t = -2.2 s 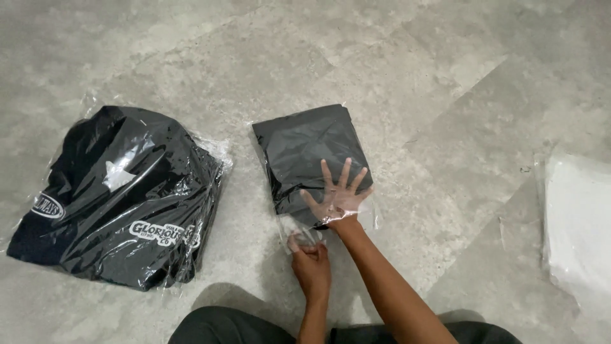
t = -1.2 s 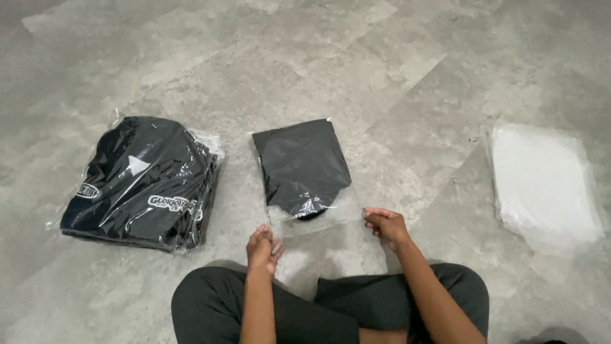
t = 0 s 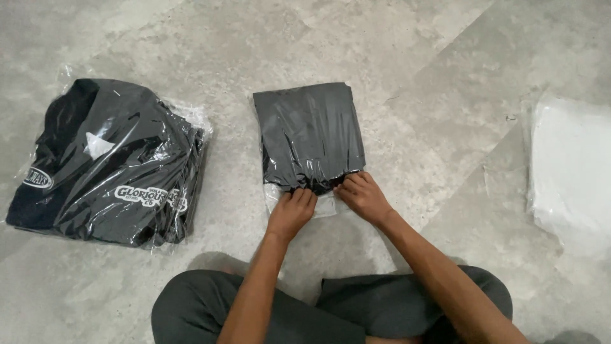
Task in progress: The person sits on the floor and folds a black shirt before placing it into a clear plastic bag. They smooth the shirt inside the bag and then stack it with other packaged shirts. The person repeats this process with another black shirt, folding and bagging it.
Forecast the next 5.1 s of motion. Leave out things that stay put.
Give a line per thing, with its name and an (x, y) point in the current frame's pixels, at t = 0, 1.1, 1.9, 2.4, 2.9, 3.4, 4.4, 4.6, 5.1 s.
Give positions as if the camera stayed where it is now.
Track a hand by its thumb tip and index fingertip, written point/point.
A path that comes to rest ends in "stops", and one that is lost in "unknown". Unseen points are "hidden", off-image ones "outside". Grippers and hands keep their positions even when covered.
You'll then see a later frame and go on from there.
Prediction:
folded black shirt in clear plastic bag: (308, 141) (312, 138) (309, 133) (310, 134) (312, 134) (314, 132) stops
left hand: (303, 198)/(306, 203) (267, 218)/(279, 203) (270, 200)/(271, 198) (268, 181)/(270, 181) (270, 180)/(250, 171) (269, 180)/(249, 174) (320, 170)/(318, 138) stops
right hand: (335, 188)/(340, 192) (373, 202)/(352, 198) (366, 185)/(370, 187) (364, 171)/(363, 173) (361, 177)/(364, 175) (362, 177)/(373, 174) (315, 172)/(317, 135) (316, 169)/(316, 136) (319, 167)/(316, 137)

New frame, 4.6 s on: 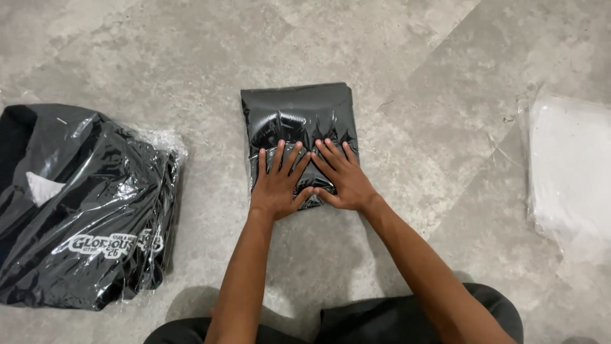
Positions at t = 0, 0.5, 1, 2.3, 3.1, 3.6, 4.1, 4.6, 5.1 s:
folded black shirt in clear plastic bag: (300, 145) (301, 145) (299, 142) (343, 212) (346, 213) (344, 212) (342, 213) (340, 241) (326, 266)
left hand: (314, 188)/(310, 154) (315, 186)/(311, 154) (332, 224)/(328, 226) (272, 194)/(266, 174) (343, 210)/(346, 183) (342, 207)/(344, 181) (335, 211)/(338, 182) (292, 238)/(281, 237) (275, 243)/(262, 245)
right hand: (310, 191)/(308, 154) (313, 187)/(308, 154) (337, 141)/(358, 124) (401, 213)/(391, 198) (345, 206)/(350, 176) (345, 204)/(348, 177) (352, 208)/(353, 179) (373, 238)/(391, 234) (359, 264)/(352, 263)

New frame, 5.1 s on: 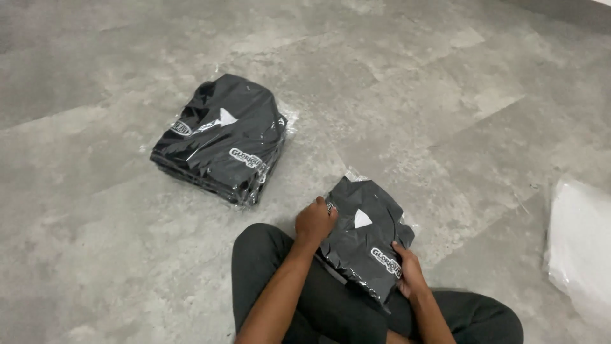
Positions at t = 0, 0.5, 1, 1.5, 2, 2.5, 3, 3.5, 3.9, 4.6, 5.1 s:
folded black shirt in clear plastic bag: (366, 238) (263, 241) (116, 309) (169, 250) (182, 222) (193, 202) (174, 199) (181, 193) (190, 184) hidden hidden
left hand: (333, 209)/(321, 210) (223, 206)/(210, 208) (70, 290)/(66, 291) (125, 237)/(122, 239) (143, 207)/(137, 210) (164, 190)/(156, 193) (239, 177)/(206, 153) (258, 165)/(208, 147) (259, 160)/(207, 142) outside/(509, 340) outside
right hand: (393, 242)/(385, 245) (314, 241)/(316, 232) (178, 290)/(186, 293) (233, 236)/(240, 242) (236, 215)/(243, 219) (247, 186)/(264, 191) (313, 206)/(315, 207) (333, 238)/(334, 226) (335, 235)/(335, 227) (517, 311)/(506, 300) outside

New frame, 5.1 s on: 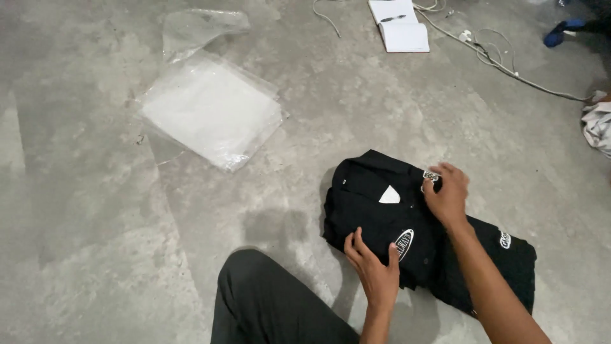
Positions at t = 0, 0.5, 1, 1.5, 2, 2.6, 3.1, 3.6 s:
folded black collared shirt with white logos: (387, 215) (386, 214) (388, 230) (387, 231) (285, 238) outside outside outside
left hand: (390, 243)/(360, 229) (366, 244)/(340, 240) (353, 246)/(332, 239) (354, 243)/(331, 232) (255, 261)/(234, 241) outside outside outside
right hand: (427, 179)/(430, 168) (430, 180)/(445, 190) (433, 232)/(451, 238) (420, 211)/(417, 195) (324, 208)/(333, 168) (84, 343)/(79, 297) outside/(73, 336) (99, 332)/(91, 317)

